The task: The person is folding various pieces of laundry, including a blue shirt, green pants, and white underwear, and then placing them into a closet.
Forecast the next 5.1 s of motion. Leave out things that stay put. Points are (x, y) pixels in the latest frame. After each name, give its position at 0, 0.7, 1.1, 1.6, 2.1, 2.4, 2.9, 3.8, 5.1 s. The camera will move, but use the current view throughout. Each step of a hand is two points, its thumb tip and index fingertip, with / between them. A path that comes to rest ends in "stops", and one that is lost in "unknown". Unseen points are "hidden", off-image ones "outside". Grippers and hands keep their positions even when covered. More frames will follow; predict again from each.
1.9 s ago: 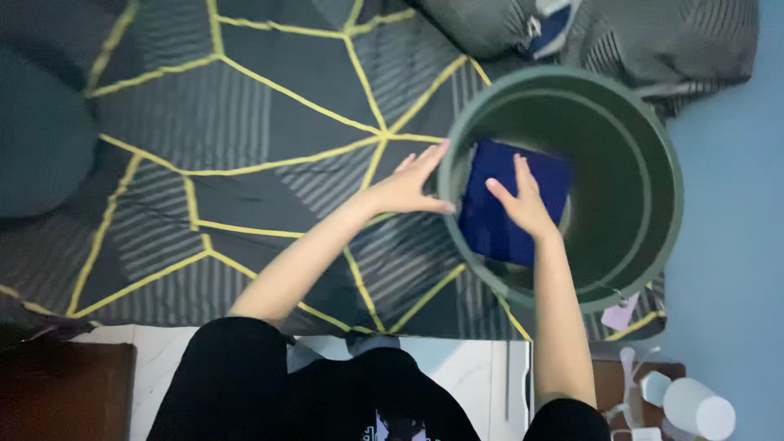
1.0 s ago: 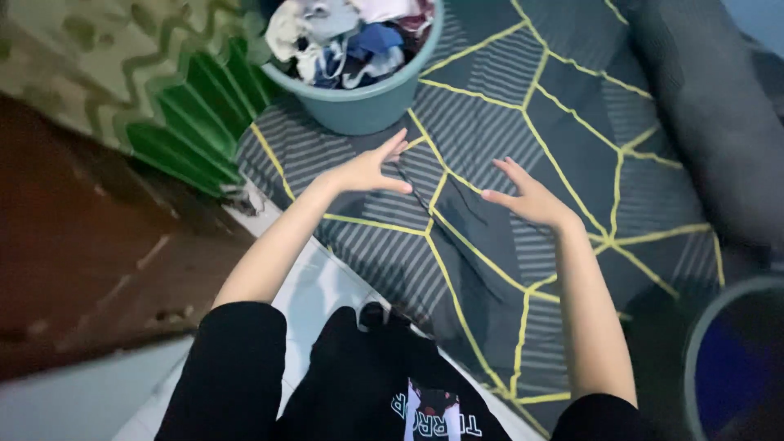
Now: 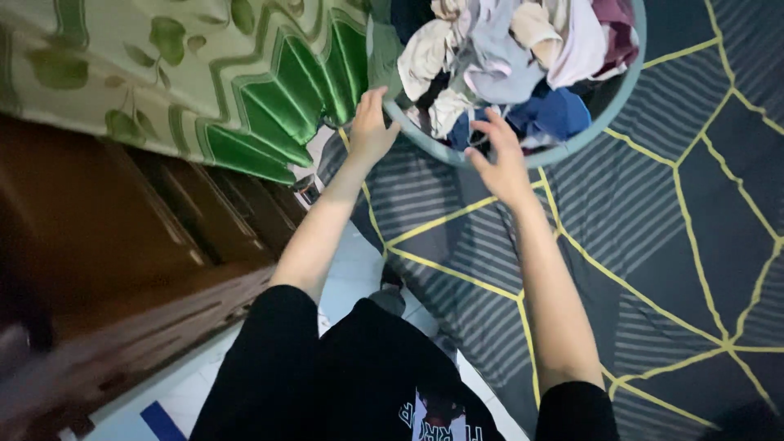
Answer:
dark green underwear: (386, 55) (381, 58) (475, 162) (678, 386) outside outside outside (763, 412) outside
left hand: (400, 123)/(389, 90) (370, 17)/outside unknown
right hand: (468, 152)/(475, 121) (469, 128)/(481, 94) (560, 135)/(563, 118) outside outside (709, 412)/(716, 387) outside/(683, 385) (658, 396)/(679, 375) outside

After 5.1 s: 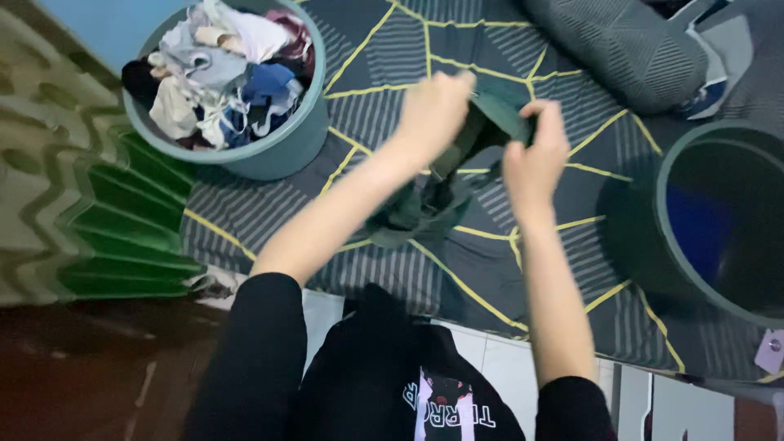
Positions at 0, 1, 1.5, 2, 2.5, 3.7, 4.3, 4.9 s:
dark green underwear: (456, 162) (479, 165) (485, 163) (484, 138) (477, 160) (481, 176) (477, 164) (436, 244)
left hand: (457, 93)/(460, 91) (333, 112)/(335, 119) (323, 97)/(336, 78) (319, 45)/(333, 47) (314, 79)/(305, 81) (341, 123)/(336, 105) (381, 121)/(378, 115) (373, 273)/(377, 267)
right hand: (525, 140)/(528, 112) (643, 160)/(629, 136) (661, 155)/(676, 152) (694, 142)/(657, 132) (651, 175)/(674, 174) (681, 213)/(678, 216) (613, 190)/(611, 184) (505, 301)/(502, 294)

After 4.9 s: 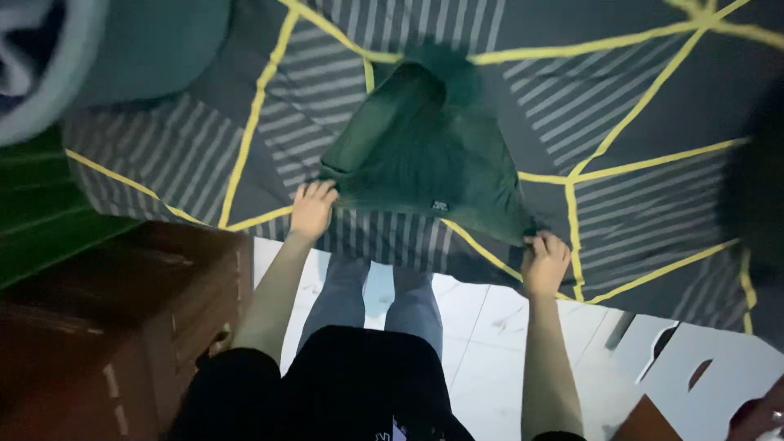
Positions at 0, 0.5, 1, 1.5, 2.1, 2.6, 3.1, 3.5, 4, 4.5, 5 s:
dark green underwear: (429, 153) (446, 149) (446, 136) (449, 134) (446, 133) (433, 137) (432, 143) (444, 142) (449, 144) (444, 138) (437, 138)
left hand: (331, 205)/(337, 195) (441, 106)/(441, 100) (444, 64)/(428, 48) (439, 51)/(435, 37) (400, 168)/(395, 160) (358, 207)/(342, 178) (344, 172)/(330, 160) (369, 142)/(367, 128) (441, 51)/(438, 45) (414, 42)/(412, 46) (383, 186)/(381, 155)
right hand: (530, 248)/(527, 240) (496, 141)/(506, 128) (486, 91)/(473, 97) (474, 91)/(485, 64) (488, 72)/(512, 37) (505, 212)/(522, 180) (528, 234)/(531, 224) (519, 214)/(541, 200) (514, 67)/(515, 49) (516, 72)/(514, 60) (462, 195)/(488, 170)

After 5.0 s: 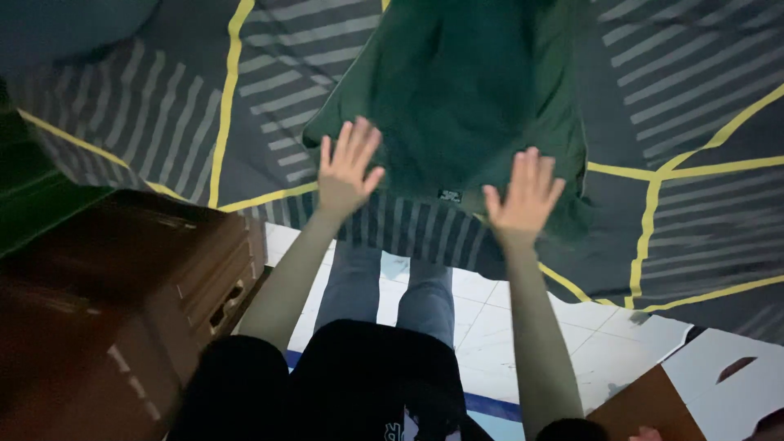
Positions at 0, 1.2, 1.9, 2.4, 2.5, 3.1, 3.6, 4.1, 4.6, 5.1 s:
dark green underwear: (456, 110) (454, 112) (434, 138) (496, 108) (503, 94) (499, 66) (498, 65) (494, 69) (488, 71) (491, 81)
left hand: (384, 172)/(381, 134) (336, 167)/(348, 142) (283, 198)/(278, 177) (299, 9)/outside outside (401, 86)/(388, 35) (431, 129)/(447, 88) (428, 126)/(442, 86) (458, 81)/(470, 32) (387, 129)/(380, 65)
right hand: (486, 184)/(523, 152) (554, 236)/(559, 219) (620, 252)/(636, 242) (755, 93)/outside (759, 75)/outside (629, 115)/(656, 113) (565, 134)/(553, 139) (572, 138)/(627, 133) (468, 85)/(494, 36) (564, 151)/(620, 108)

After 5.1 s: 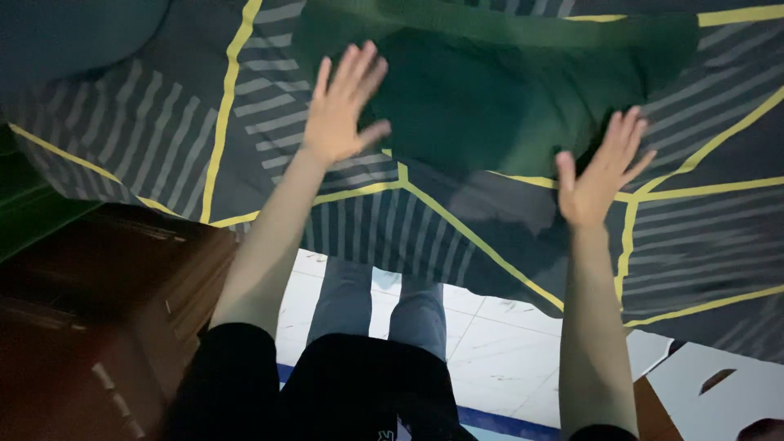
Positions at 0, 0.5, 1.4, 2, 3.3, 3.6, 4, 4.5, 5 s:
dark green underwear: (490, 86) (496, 83) (509, 119) (474, 95) (470, 109) (482, 109) (446, 106) (434, 105) (436, 108)
left hand: (393, 129)/(388, 68) (388, 145)/(416, 109) (371, 121)/(407, 96) unknown
right hand: (556, 152)/(607, 114) (544, 156)/(530, 114) (650, 182)/(640, 148) (626, 97)/(645, 83) (578, 179)/(566, 178) (586, 160)/(590, 141) (446, 162)/(463, 157) (455, 158)/(455, 116) (493, 163)/(516, 143)

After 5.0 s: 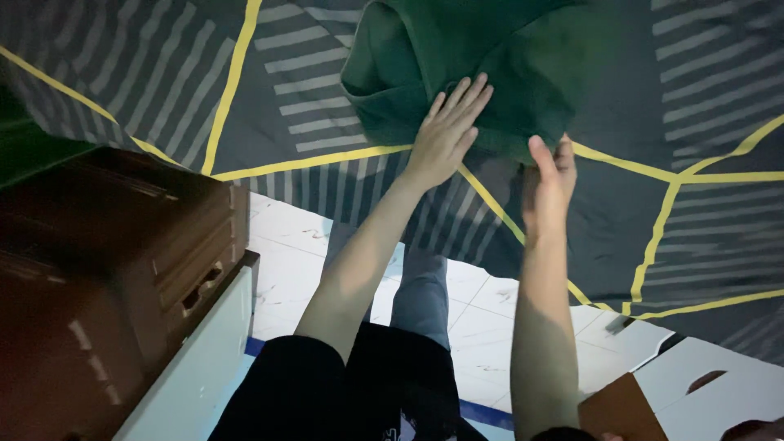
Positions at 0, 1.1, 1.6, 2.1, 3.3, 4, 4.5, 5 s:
dark green underwear: (472, 71) (409, 68) (414, 85) (415, 85) (489, 127) (489, 142) outside outside
left hand: (479, 127)/(489, 87) (379, 112)/(360, 90) (375, 118)/(389, 73) (348, 127)/(374, 103) (484, 57)/(478, 31) (465, 148)/(460, 103) outside outside
right hand: (529, 140)/(557, 120) (390, 165)/(386, 141) (433, 169)/(411, 143) (462, 129)/(430, 108) (496, 106)/(522, 70) (519, 186)/(538, 146) outside outside

